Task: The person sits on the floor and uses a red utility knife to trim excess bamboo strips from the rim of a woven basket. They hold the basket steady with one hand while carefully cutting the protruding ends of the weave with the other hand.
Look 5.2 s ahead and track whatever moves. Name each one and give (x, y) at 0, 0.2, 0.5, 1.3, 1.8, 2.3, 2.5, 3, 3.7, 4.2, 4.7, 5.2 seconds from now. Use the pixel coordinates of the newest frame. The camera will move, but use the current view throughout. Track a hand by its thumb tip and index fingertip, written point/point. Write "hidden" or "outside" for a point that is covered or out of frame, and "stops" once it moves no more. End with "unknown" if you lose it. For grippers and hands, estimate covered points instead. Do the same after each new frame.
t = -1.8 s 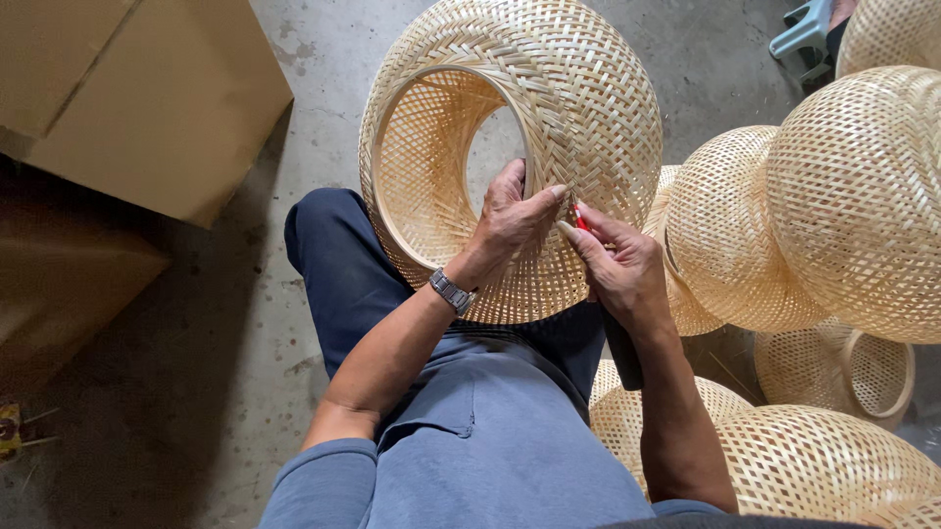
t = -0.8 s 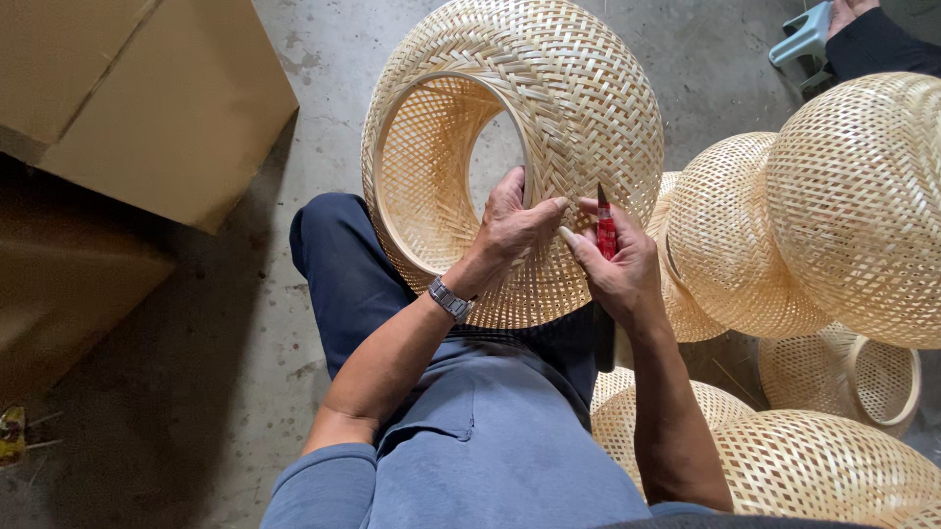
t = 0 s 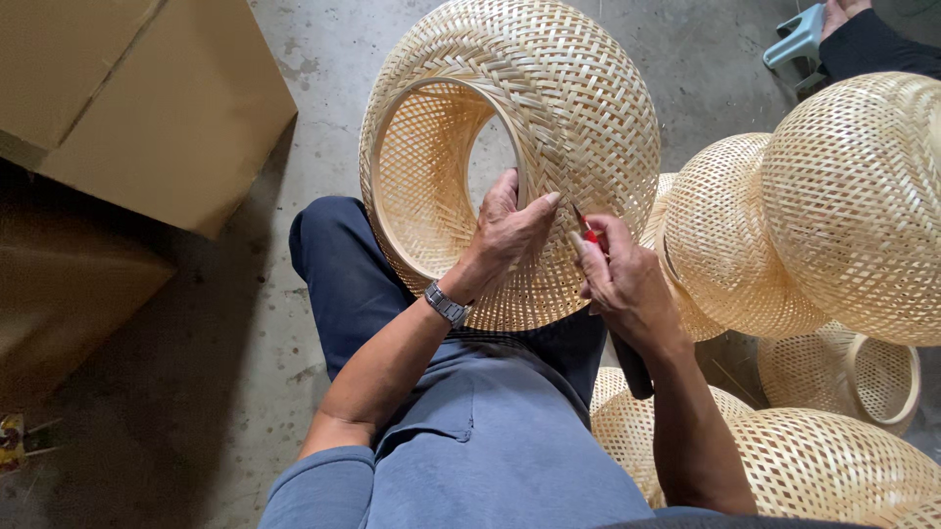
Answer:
red utility knife with black handle: (613, 298) (610, 304) (609, 301) (586, 290) (606, 300) (598, 299) (598, 299) (609, 310) (617, 296) (609, 294) (611, 294) (589, 284)
left hand: (555, 195)/(548, 182) (553, 195)/(547, 182) (553, 198)/(551, 181) (552, 195)/(548, 171) (551, 187)/(551, 178) (551, 190)/(551, 184) (552, 190)/(551, 180) (545, 179)/(547, 173) stops
right hand: (583, 244)/(578, 232) (567, 250)/(571, 235) (568, 247)/(571, 233) (556, 251)/(569, 226) (569, 250)/(571, 223) (565, 244)/(570, 222) (568, 244)/(571, 222) (568, 257)/(573, 239) (578, 250)/(587, 215) (564, 250)/(574, 211) (566, 243)/(568, 210) (558, 244)/(566, 211)

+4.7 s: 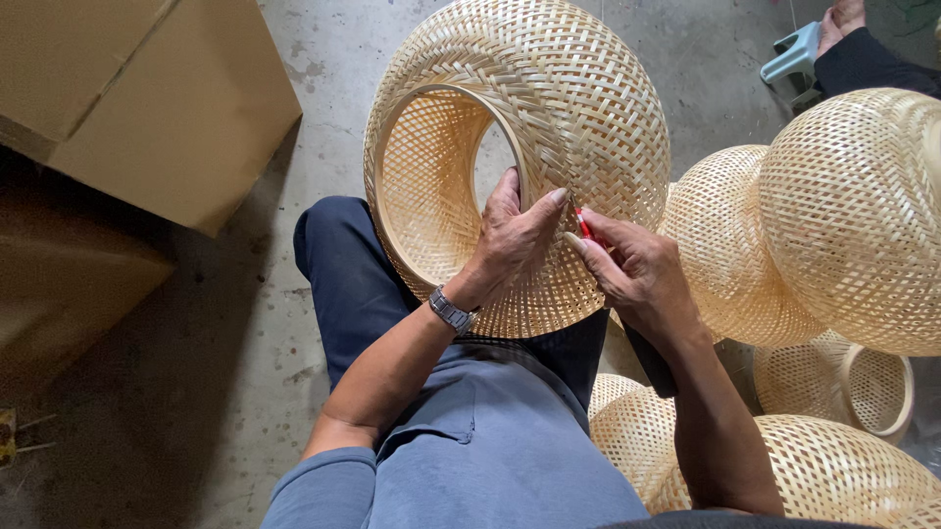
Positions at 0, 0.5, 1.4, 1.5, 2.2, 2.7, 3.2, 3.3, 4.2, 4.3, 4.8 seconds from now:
round woven bamboo basket: (518, 166) (516, 164) (535, 168) (535, 171) (528, 170) (530, 168) (528, 168) (528, 169) (531, 167) (541, 167) (532, 170)
red utility knife with black handle: (620, 297) (598, 286) (646, 284) (645, 283) (656, 296) (638, 288) (624, 314) (622, 315) (611, 304) (625, 312) (645, 317)
left hand: (557, 190)/(557, 167) (557, 190)/(555, 172) (566, 193)/(563, 176) (570, 196)/(567, 179) (548, 177)/(563, 176) (562, 196)/(567, 176) (567, 198)/(568, 184) (568, 198)/(569, 181) (570, 191)/(572, 174) (578, 193)/(572, 172) (567, 185)/(568, 169)
right hand: (576, 245)/(578, 213) (567, 246)/(576, 214) (600, 260)/(606, 202) (602, 255)/(603, 205) (635, 241)/(635, 204) (603, 255)/(624, 214) (589, 256)/(596, 250) (589, 257)/(591, 250) (580, 256)/(587, 241) (588, 259)/(592, 245) (618, 254)/(616, 245)

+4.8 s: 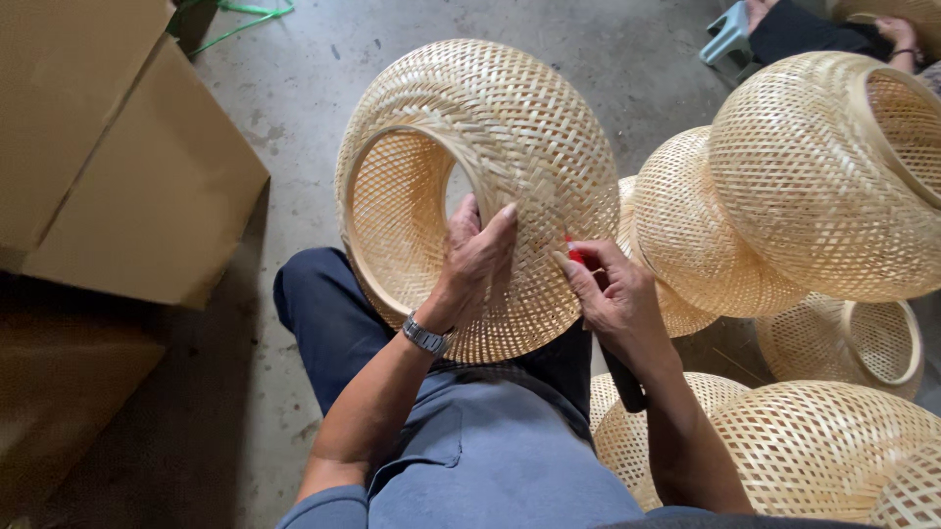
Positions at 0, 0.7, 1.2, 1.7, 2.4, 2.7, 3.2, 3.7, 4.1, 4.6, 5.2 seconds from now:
red utility knife with black handle: (603, 320) (587, 322) (589, 322) (582, 317) (585, 313) (581, 311) (583, 307) (588, 317) (592, 309) stops
right hand: (565, 265)/(564, 256) (541, 273)/(545, 262) (542, 273)/(543, 264) (541, 267)/(546, 260) (534, 266)/(536, 251) (532, 262)/(536, 252) (537, 262)/(545, 248) (540, 271)/(543, 256) (544, 262)/(546, 248) (531, 262)/(533, 247) (544, 265)/(549, 251)

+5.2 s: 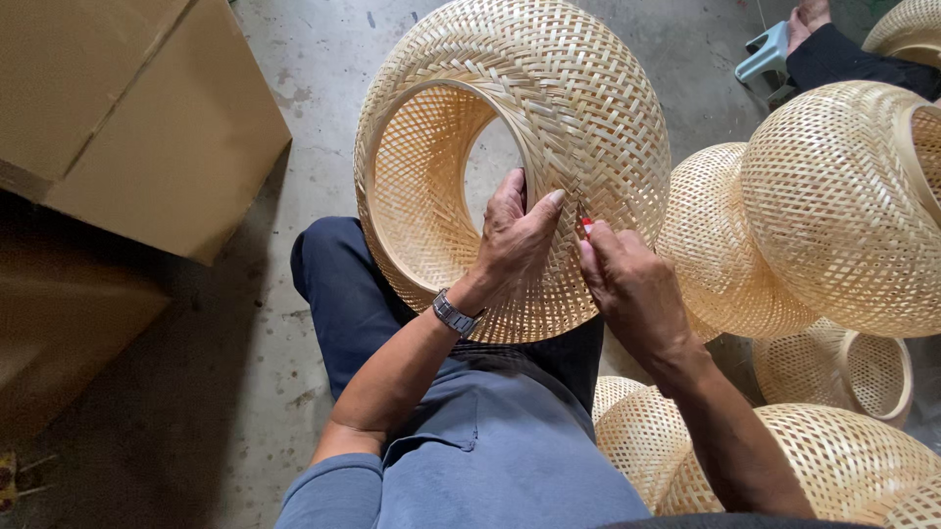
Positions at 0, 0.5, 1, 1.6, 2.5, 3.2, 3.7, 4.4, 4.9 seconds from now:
red utility knife with black handle: (620, 298) (629, 314) (624, 310) (636, 321) (628, 309) (639, 310) (625, 318) (617, 307) (626, 314)
right hand: (583, 249)/(588, 236) (587, 256)/(587, 245) (584, 252)/(590, 254) (596, 260)/(599, 252) (590, 252)/(598, 255) (601, 247)/(605, 241) (585, 262)/(589, 254) (583, 256)/(594, 263) (588, 256)/(590, 251)

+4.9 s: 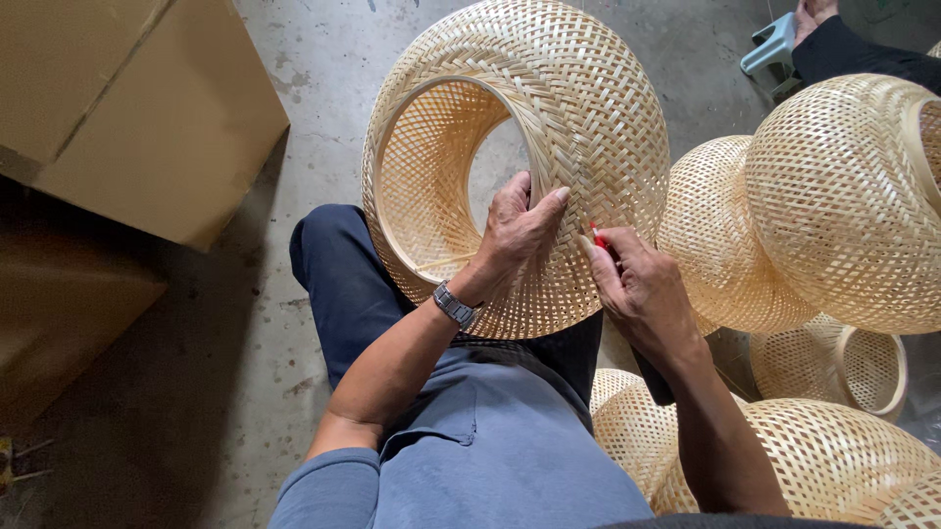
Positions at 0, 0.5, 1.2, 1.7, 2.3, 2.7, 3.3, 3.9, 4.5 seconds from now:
left hand: (564, 191)/(565, 185) (563, 192)/(563, 183) (559, 193)/(561, 183) (553, 186)/(555, 151) (576, 196)/(567, 173) (573, 201)/(565, 177) (576, 204)/(571, 173) (569, 201)/(564, 181) (569, 202)/(561, 184)
right hand: (591, 252)/(593, 246) (586, 248)/(589, 246) (585, 245)/(585, 244) (605, 240)/(600, 237) (603, 247)/(608, 233) (594, 257)/(600, 241) (592, 247)/(596, 240) (586, 245)/(588, 233) (585, 243)/(599, 244)

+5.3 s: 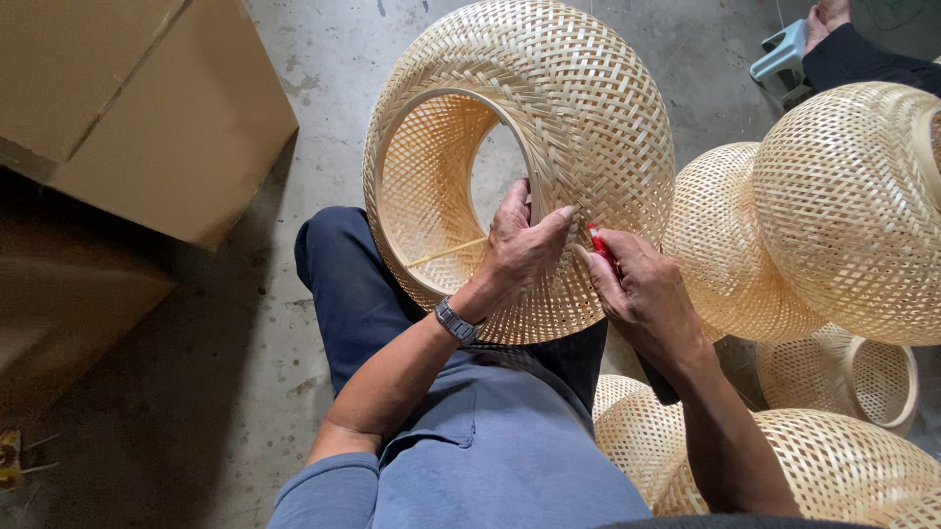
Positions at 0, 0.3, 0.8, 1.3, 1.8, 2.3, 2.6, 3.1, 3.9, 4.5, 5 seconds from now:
red utility knife with black handle: (628, 307) (627, 309) (626, 305) (630, 318) (615, 286) (611, 286) (636, 301) (617, 315) (622, 315) (637, 293) (629, 292)
left hand: (568, 207)/(561, 178) (567, 209)/(561, 183) (569, 208)/(562, 184) (553, 191)/(558, 182) (554, 189)/(555, 179) (551, 188)/(554, 178) (544, 184)/(552, 174) (541, 186)/(555, 180) (547, 186)/(557, 189) (547, 162)/(557, 169) (552, 172)/(561, 178)
right hand: (589, 260)/(592, 236) (586, 259)/(585, 237) (590, 256)/(593, 247) (596, 261)/(601, 240) (569, 257)/(581, 215) (567, 253)/(576, 213) (626, 244)/(622, 204) (575, 258)/(581, 246) (580, 250)/(582, 244) (603, 224)/(596, 219) (582, 233)/(578, 226)

